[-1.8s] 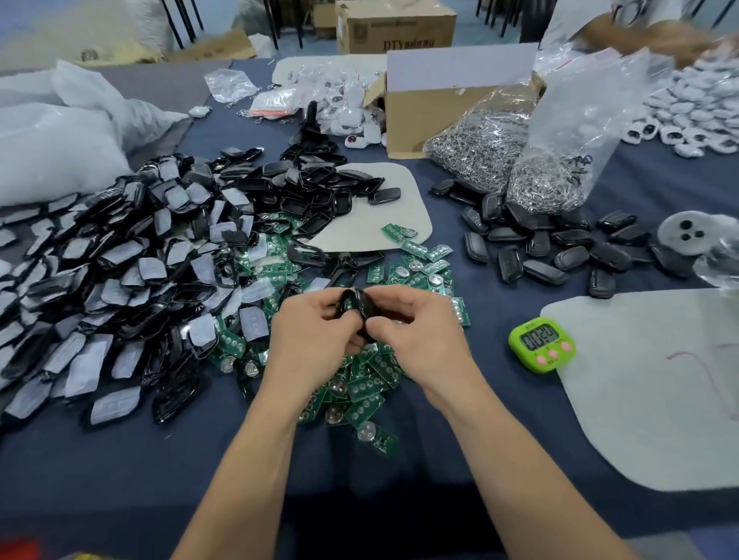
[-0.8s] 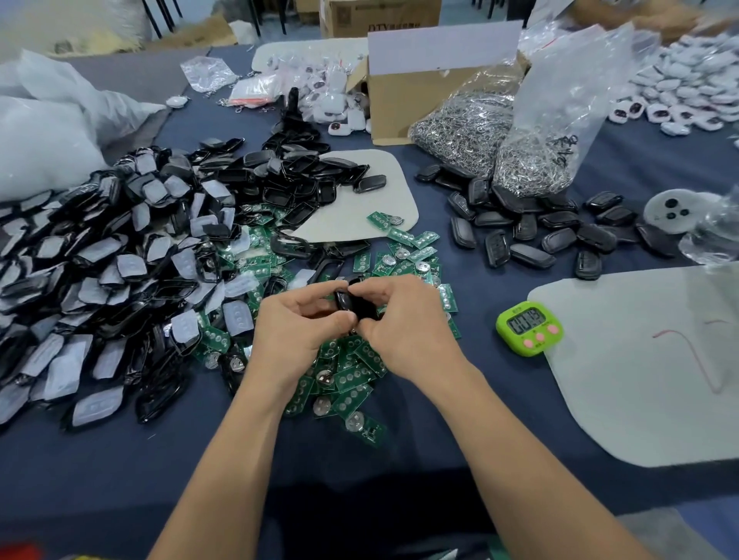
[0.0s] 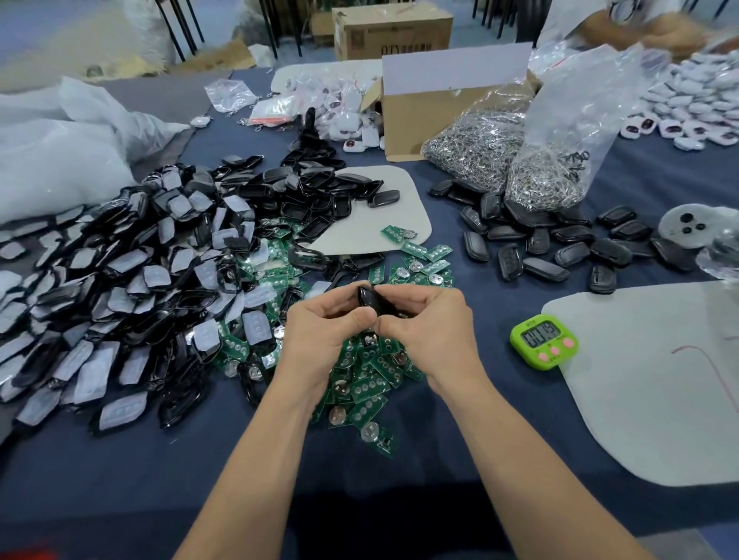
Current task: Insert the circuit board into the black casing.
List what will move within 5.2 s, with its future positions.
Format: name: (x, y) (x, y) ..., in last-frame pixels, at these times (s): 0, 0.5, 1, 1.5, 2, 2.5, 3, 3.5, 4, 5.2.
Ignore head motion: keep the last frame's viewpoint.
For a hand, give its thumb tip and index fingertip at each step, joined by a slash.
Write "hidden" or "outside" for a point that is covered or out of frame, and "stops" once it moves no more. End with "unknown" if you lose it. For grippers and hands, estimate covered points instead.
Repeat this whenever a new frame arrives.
black key fob casing: (376, 303) (367, 303) (361, 295) (361, 282) (354, 283) (364, 287) (346, 279) (349, 293) (339, 282) (518, 182)
left hand: (374, 314)/(374, 285) (374, 317)/(363, 283) (358, 293)/(355, 270) (365, 295)/(365, 267) (361, 291)/(356, 257) (362, 299)/(361, 272) (352, 293)/(359, 274) (359, 307)/(350, 265) (337, 291)/(336, 268) (296, 289)/(295, 271)
right hand: (368, 324)/(374, 289) (369, 330)/(362, 291) (372, 312)/(357, 279) (373, 289)/(365, 262) (365, 290)/(358, 258) (378, 287)/(370, 259) (371, 294)/(359, 277) (365, 303)/(352, 276) (344, 291)/(338, 270) (387, 263)/(384, 241)

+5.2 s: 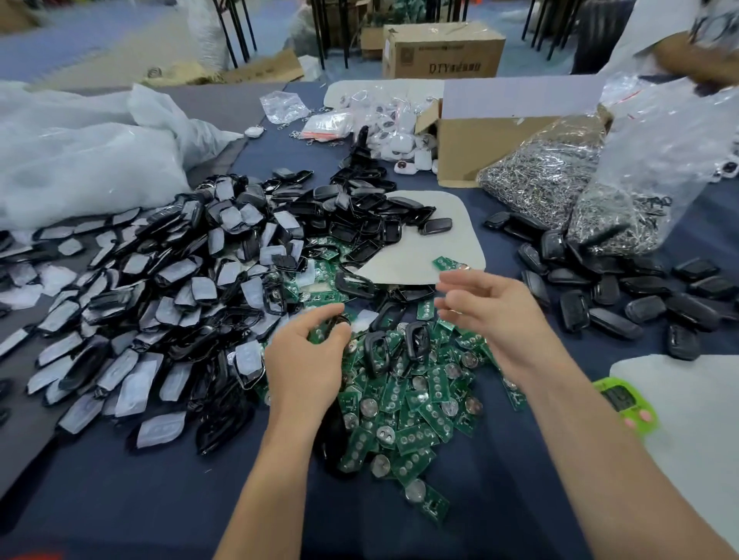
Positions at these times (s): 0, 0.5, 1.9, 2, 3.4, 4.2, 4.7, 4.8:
black casing shell: (328, 328) (336, 329) (382, 312) (375, 312) (376, 336) (400, 351) (403, 354) (405, 355)
green circuit board: hidden hidden hidden hidden (409, 347) (406, 358) (406, 364) (406, 366)
left hand: (344, 321)/(346, 302) (345, 327)/(346, 311) (377, 317)/(401, 294) (375, 319)/(394, 294) (373, 325)/(397, 340) (387, 335)/(418, 363) (392, 337)/(423, 368) (398, 343)/(423, 369)
right hand: (442, 303)/(441, 279) (375, 283)/(362, 279) (435, 377)/(424, 349) (437, 377)/(432, 355) (415, 342)/(418, 337) (410, 339)/(411, 335) (410, 346)/(415, 347) (409, 349)/(412, 347)

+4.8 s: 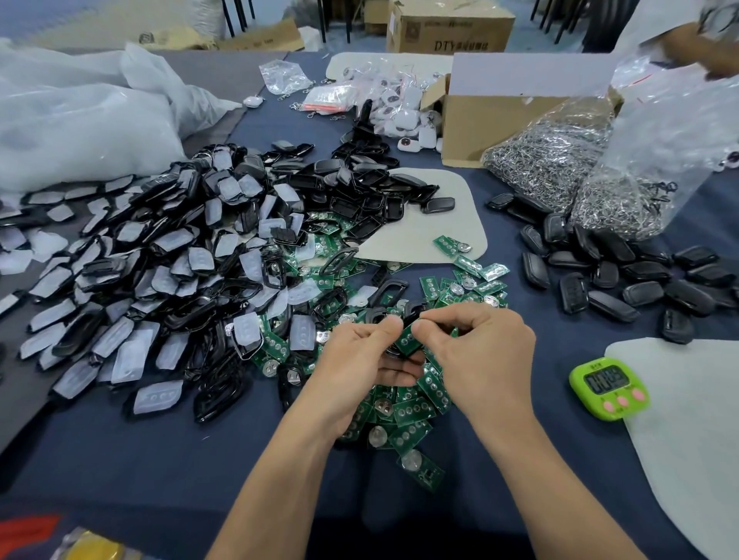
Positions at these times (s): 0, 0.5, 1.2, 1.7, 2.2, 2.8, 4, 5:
black casing shell: (406, 329) (388, 319) (372, 309) (323, 318) (149, 327) (173, 312) (356, 330) (370, 333)
green circuit board: (408, 339) (393, 328) (374, 318) (324, 321) (144, 323) (172, 310) (357, 332) (372, 332)
black casing cover: hidden hidden hidden hidden hidden (237, 268) (384, 316) (400, 329)
left hand: (399, 318)/(425, 343) (386, 337)/(404, 349) (368, 317)/(386, 304) (329, 334)/(336, 305) (168, 334)/(132, 313) (196, 326)/(181, 296) (390, 319)/(392, 305) (370, 331)/(376, 297)
right hand: (411, 323)/(415, 321) (396, 319)/(407, 293) (380, 313)/(379, 304) (334, 329)/(330, 314) (173, 268)/(172, 270) (265, 265)/(240, 264) (389, 307)/(386, 314) (391, 349)/(382, 322)

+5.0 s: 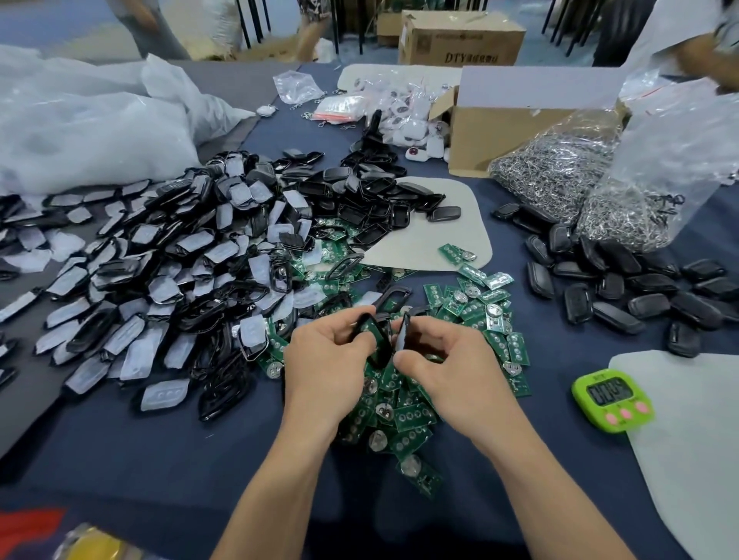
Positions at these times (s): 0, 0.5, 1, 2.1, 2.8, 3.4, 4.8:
black casing shell: (373, 337) (391, 340) (399, 344) (398, 347) (408, 322) (398, 338) (387, 343)
black casing cover: (402, 334) (401, 339) (406, 345) (400, 344) (411, 319) (399, 335) (387, 340)
left hand: (372, 335)/(379, 303) (391, 357)/(403, 325) (399, 355)/(399, 320) (400, 351)/(411, 325) (397, 328)/(415, 292) (411, 335)/(414, 313) (407, 345)/(404, 336)
right hand: (393, 353)/(384, 327) (394, 363)/(388, 344) (388, 367)/(382, 322) (407, 348)/(388, 327) (392, 343)/(394, 322) (410, 341)/(407, 315) (398, 348)/(403, 325)

